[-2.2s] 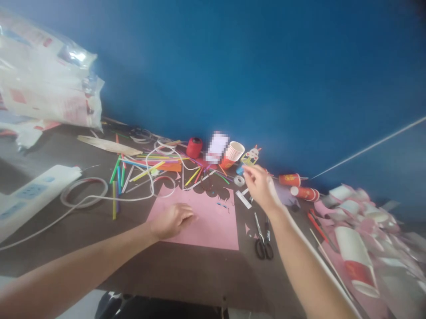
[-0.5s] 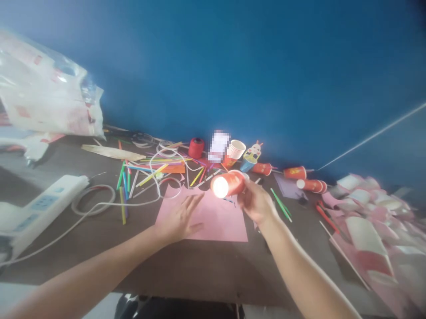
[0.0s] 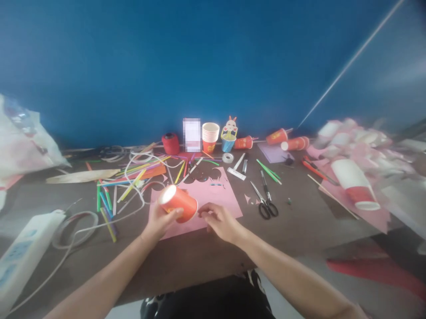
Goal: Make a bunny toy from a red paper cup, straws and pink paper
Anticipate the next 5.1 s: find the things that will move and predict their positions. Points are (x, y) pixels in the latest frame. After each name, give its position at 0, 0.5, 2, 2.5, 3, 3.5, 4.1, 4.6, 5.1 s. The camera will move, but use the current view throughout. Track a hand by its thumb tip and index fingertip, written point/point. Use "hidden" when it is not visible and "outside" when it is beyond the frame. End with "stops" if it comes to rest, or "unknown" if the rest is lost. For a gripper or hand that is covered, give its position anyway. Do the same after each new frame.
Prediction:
red paper cup: (179, 204) (181, 199) (187, 198) (182, 200) (180, 200) (177, 198) (173, 192) (174, 196) (173, 199)
thin wooden stick: (333, 197) (333, 197) (333, 197) (295, 188) (255, 178) (215, 200) (212, 199) (208, 199) (202, 200)
left hand: (182, 207)/(182, 193) (178, 197)/(184, 198) (194, 203)/(190, 186) (185, 204)/(182, 186) (182, 199)/(183, 188) (180, 196)/(180, 187) (182, 197)/(171, 183) (182, 200)/(175, 185) (178, 201)/(175, 186)
right hand: (202, 214)/(199, 216) (196, 232)/(193, 215) (257, 187)/(251, 184) unknown

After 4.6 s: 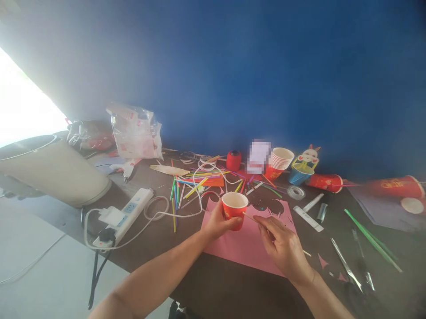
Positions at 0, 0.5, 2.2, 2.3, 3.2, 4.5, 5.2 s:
thin wooden stick: (275, 233) (266, 231) (409, 239) (408, 241) (388, 249) stops
black-handled scissors: (353, 276) (353, 276) (353, 276) (353, 276) hidden (280, 252) (280, 258)
left hand: (242, 220)/(236, 199) (240, 219)/(236, 201) (235, 210)/(241, 207) (236, 212)/(241, 208) (236, 207)/(245, 207) (239, 216)/(241, 209) (238, 223)/(239, 206)
right hand: (263, 228)/(254, 217) (259, 230)/(251, 219) (387, 223)/(383, 213) (386, 226)/(380, 219) unknown

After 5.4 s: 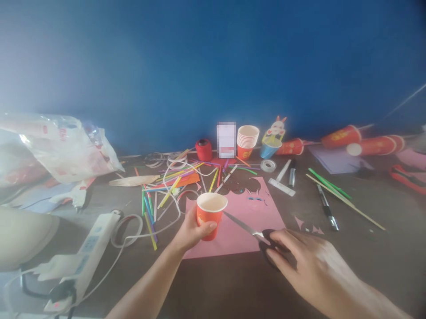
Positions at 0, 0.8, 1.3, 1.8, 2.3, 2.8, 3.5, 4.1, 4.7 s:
left hand: (216, 223)/(216, 206) (217, 225)/(217, 206) (217, 223)/(219, 201) (204, 209)/(219, 205) (203, 205)/(210, 205) (205, 207)/(203, 199) (208, 210)/(203, 199) stops
right hand: (273, 249)/(270, 244) (265, 248)/(269, 256) (264, 244)/(265, 249) (261, 238)/(263, 246) (261, 242)/(265, 248) (264, 240)/(265, 245) (266, 237)/(268, 245) (268, 238)/(271, 244) (269, 238)/(272, 245)

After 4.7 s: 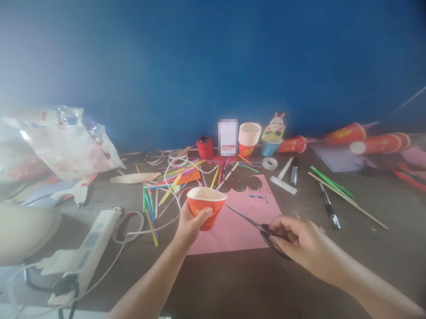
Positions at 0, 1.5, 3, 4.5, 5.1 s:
red paper cup: (206, 207) (213, 210) (219, 208) (224, 202) (215, 199)
black-handled scissors: (261, 228) (263, 229) (264, 214) (267, 202) (259, 208)
left hand: (210, 209)/(206, 195) (222, 224)/(204, 194) (223, 221)/(212, 191) (215, 224)/(218, 196) (221, 216)/(209, 188)
right hand: (270, 235)/(273, 242) (269, 227)/(272, 239) (273, 223)/(267, 219) (278, 219)/(283, 203) (273, 226)/(274, 210)

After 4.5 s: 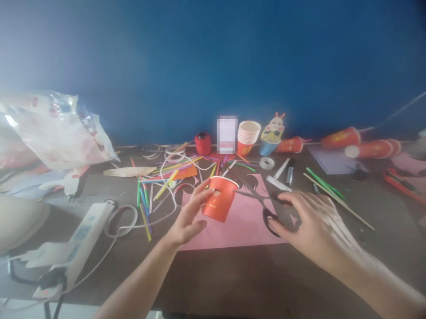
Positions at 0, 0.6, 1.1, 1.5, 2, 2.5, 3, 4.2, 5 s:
red paper cup: (220, 198) (211, 196) (216, 206) (212, 197) (206, 197) (207, 199) (211, 204) (202, 200) (205, 201)
thin wooden stick: (339, 200) (339, 200) (339, 200) (339, 200) (339, 200) (336, 190) (341, 194) (243, 216) (247, 217)
black-handled scissors: (263, 200) (254, 206) (260, 220) (271, 221) (288, 221) stops
left hand: (211, 220)/(214, 192) (216, 213)/(205, 185) (218, 216)/(204, 193) (212, 207)/(202, 185) (204, 199)/(210, 187) (204, 197)/(211, 192) (207, 200)/(214, 194) (210, 204)/(200, 189) (209, 204)/(201, 187)
right hand: (273, 217)/(279, 202) (267, 225)/(269, 209) (270, 229)/(266, 223) (285, 234)/(282, 225) (303, 231)/(300, 222) (336, 205)/(330, 204) (338, 202)/(341, 206) (232, 212)/(221, 203) (234, 210)/(223, 203)

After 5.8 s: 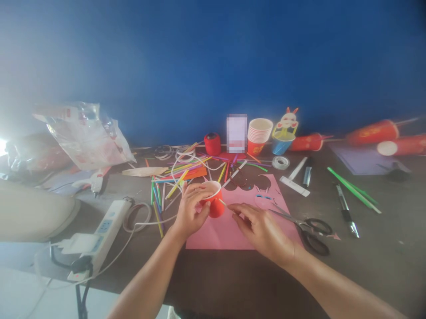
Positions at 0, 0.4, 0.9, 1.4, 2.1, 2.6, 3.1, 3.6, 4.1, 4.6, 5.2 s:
thin wooden stick: (253, 225) (252, 228) (253, 231) (257, 241) (259, 239) (257, 235) (254, 233) (251, 233) (248, 233) (248, 233) (242, 224)
left hand: (211, 204)/(216, 197) (215, 203)/(217, 200) (216, 204)/(219, 202) (214, 205)/(218, 204) (215, 204)/(218, 204) (215, 204)/(218, 203) (223, 208)/(225, 210) (220, 209)/(224, 210) (222, 218)/(208, 179) (228, 214)/(218, 190) (223, 215)/(212, 188)
right hand: (239, 216)/(226, 209) (236, 217)/(224, 210) (236, 217)/(226, 211) (232, 215)/(226, 212) (232, 214)/(226, 212) (235, 215)/(227, 210) (231, 215)/(229, 209) (231, 215)/(237, 227) (231, 213)/(229, 223) (230, 213)/(229, 224) (233, 219)/(234, 227)

